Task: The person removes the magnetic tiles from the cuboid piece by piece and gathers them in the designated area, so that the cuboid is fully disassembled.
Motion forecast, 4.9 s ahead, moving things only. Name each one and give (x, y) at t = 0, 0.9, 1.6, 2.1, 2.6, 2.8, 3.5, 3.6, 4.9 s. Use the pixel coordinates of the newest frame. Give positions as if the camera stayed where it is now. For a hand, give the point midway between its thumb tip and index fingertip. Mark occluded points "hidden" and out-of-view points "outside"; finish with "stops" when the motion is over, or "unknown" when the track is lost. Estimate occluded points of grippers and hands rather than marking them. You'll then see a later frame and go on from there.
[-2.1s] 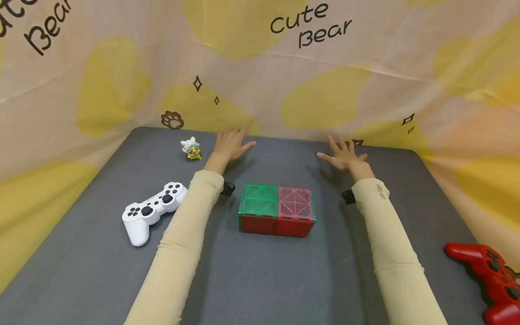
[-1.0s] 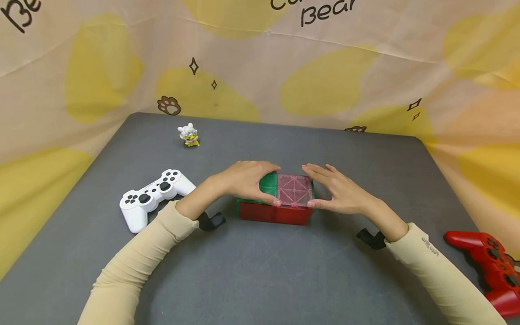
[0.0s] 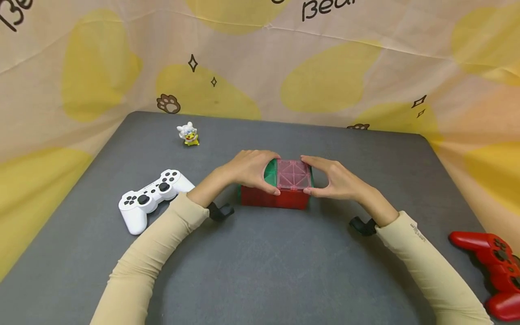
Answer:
pink square magnetic tile: (294, 174) (293, 168) (295, 153) (295, 143) (308, 128) (314, 128) (319, 136) (319, 136) (313, 136)
right hand: (300, 175) (298, 171) (304, 152) (303, 147) (315, 127) (323, 128) (329, 136) (328, 136) (316, 137)

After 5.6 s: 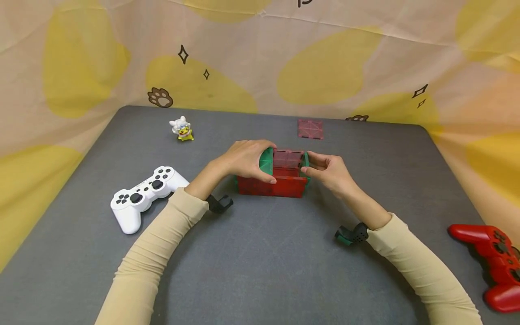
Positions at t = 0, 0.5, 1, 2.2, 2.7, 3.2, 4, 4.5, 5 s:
green square magnetic tile: (306, 169) (313, 176) (318, 170) (342, 128) (343, 131) (345, 134) (351, 136) stops
right hand: (302, 161) (319, 169) (331, 162) (354, 128) (354, 132) (357, 135) (331, 136) (295, 187) (295, 197)

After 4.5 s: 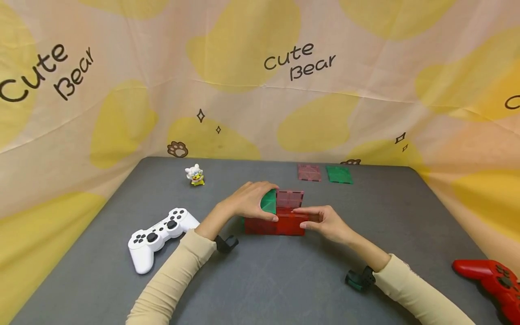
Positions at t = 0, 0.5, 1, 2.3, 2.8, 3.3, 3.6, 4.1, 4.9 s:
red square magnetic tile: (291, 225) (292, 225) (292, 222) (343, 164) (366, 154) (374, 172) (373, 175) stops
right hand: (294, 218) (295, 228) (299, 228) (350, 164) (376, 156) (384, 174) (381, 177) (382, 174) (336, 163)

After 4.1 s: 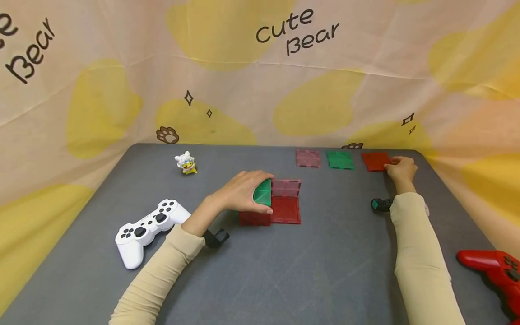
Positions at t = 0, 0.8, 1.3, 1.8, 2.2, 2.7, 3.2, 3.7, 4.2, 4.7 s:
pink square magnetic tile: (286, 188) (286, 188) (286, 188) (285, 187) (289, 177) (299, 164) (312, 169) (312, 180) (310, 182) (309, 183)
right hand: (388, 161) (337, 150) (294, 182) (294, 183) (300, 173) (309, 164) (323, 164) (321, 174) stops

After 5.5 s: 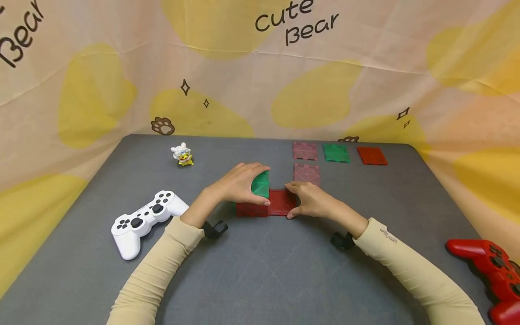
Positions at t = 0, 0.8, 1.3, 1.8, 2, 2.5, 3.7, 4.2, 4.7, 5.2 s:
red square magnetic tile: (282, 202) (286, 198) (309, 186) (347, 173) (346, 175) (344, 175) stops
green square magnetic tile: (260, 185) (260, 185) (260, 185) (260, 185) (260, 185) (260, 185) (249, 182) (250, 183) (252, 181) (268, 163)
left hand: (267, 186) (267, 186) (267, 185) (268, 185) (267, 185) (267, 185) (242, 182) stops
right hand: (283, 202) (290, 191) (315, 175) (355, 166) (356, 170) (354, 172) (265, 180) (263, 181) (264, 179) (284, 162)

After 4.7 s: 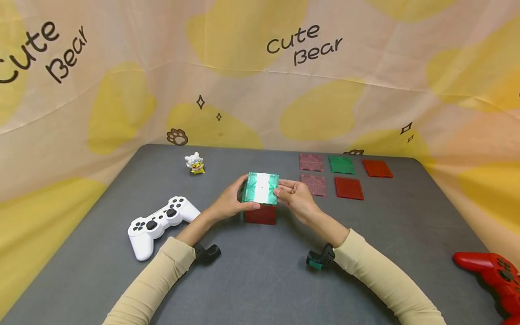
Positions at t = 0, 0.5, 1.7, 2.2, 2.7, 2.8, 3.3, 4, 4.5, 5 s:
green square magnetic tile: (262, 188) (278, 172) hidden (390, 192) stops
red square magnetic tile: (260, 214) (260, 214) (260, 214) (260, 214) (260, 214) (260, 214) (260, 214) (260, 212) (286, 191) (314, 205)
right hand: (273, 186) (292, 171) unknown

